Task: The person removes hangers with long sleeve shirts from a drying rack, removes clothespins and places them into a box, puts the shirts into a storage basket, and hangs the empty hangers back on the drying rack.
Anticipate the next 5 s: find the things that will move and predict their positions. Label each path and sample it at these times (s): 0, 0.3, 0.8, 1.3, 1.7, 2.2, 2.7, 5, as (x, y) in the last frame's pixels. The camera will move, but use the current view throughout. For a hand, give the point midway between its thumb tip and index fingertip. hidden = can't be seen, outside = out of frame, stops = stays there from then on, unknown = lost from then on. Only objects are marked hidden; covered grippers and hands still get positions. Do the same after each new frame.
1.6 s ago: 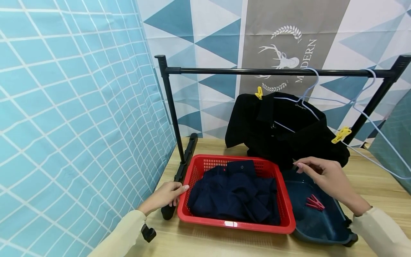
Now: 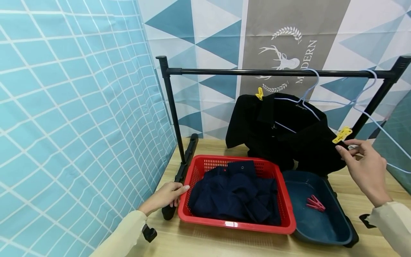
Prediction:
black long-sleeve shirt: (284, 133) (283, 133) (279, 131) (272, 133) (272, 135) (264, 127) (252, 140) (239, 187)
light blue wire hanger: (302, 101) (301, 102) (296, 101) (278, 101) (271, 100) (270, 83) (253, 101) (235, 162)
yellow clothespin: (342, 135) (340, 136) (333, 138) (322, 132) (319, 126) (319, 117) (308, 127) (283, 181)
yellow clothespin: (259, 94) (259, 93) (257, 91) (241, 96) (233, 99) (224, 84) (204, 108) (191, 175)
right hand: (344, 147) (343, 148) (332, 149) (322, 142) (320, 136) (318, 127) (309, 138) (285, 193)

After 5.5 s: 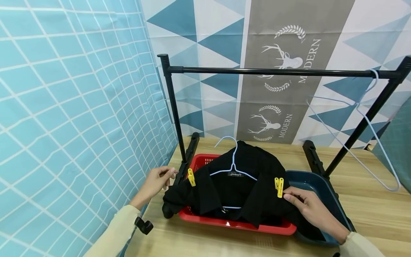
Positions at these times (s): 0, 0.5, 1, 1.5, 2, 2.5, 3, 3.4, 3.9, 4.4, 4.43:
yellow clothespin: (279, 186) (279, 186) (278, 188) (279, 192) (279, 191) (280, 192) (282, 189) (284, 186) (286, 182) (291, 180) (291, 180)
left hand: (172, 174) (184, 183) (183, 187) (183, 188) (181, 190) stops
right hand: (281, 198) (281, 199) (278, 195) (276, 186) (278, 189) (279, 188) (283, 185) (287, 182) (288, 179) (293, 176) (293, 176)

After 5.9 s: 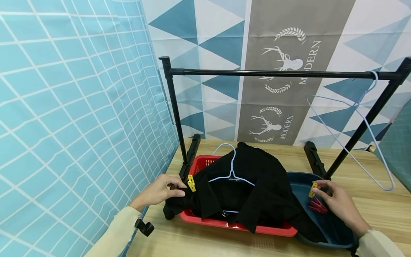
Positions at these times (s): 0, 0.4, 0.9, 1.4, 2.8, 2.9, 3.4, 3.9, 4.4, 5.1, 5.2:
light blue wire hanger: (232, 173) (231, 173) (232, 173) (231, 173) (232, 173) (231, 173) (232, 174) (232, 174) (232, 173) (233, 160) (232, 160)
yellow clothespin: (313, 190) (314, 192) (315, 193) (313, 195) (306, 197) stops
right hand: (312, 187) (313, 190) (313, 196) (312, 198) (293, 186) (290, 184) (274, 175) (257, 174) (237, 172) (205, 181) (202, 181)

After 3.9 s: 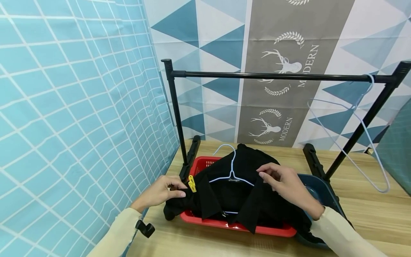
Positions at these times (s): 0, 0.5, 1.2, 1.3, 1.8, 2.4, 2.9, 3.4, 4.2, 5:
light blue wire hanger: (232, 174) (232, 174) (233, 161) (232, 161) (233, 171) stops
right hand: (257, 174) (237, 173) (206, 181) (202, 181) (190, 180) (185, 184) (184, 188) (186, 190) (187, 186) (188, 185)

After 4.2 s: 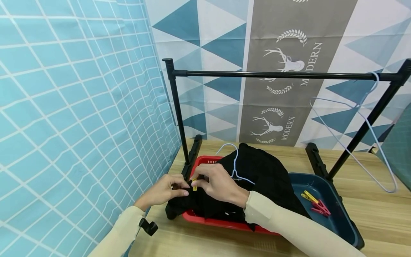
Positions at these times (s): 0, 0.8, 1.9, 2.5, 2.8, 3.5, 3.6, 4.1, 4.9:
yellow clothespin: (195, 186) (197, 183) (212, 187) (222, 188) (227, 187) (242, 186) (245, 186) (257, 185) (273, 187)
right hand: (188, 186) (190, 184) (207, 187) (218, 188) (224, 187) (241, 186) (243, 186) (257, 185) (274, 186)

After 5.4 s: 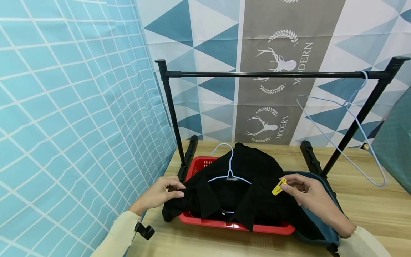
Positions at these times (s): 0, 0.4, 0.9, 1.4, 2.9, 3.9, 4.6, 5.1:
yellow clothespin: (279, 186) (288, 188) (299, 191) (304, 195) (309, 204) (311, 211) hidden hidden
right hand: (280, 184) (290, 185) (301, 188) (305, 193) (306, 205) (299, 197) (282, 204) (283, 201)

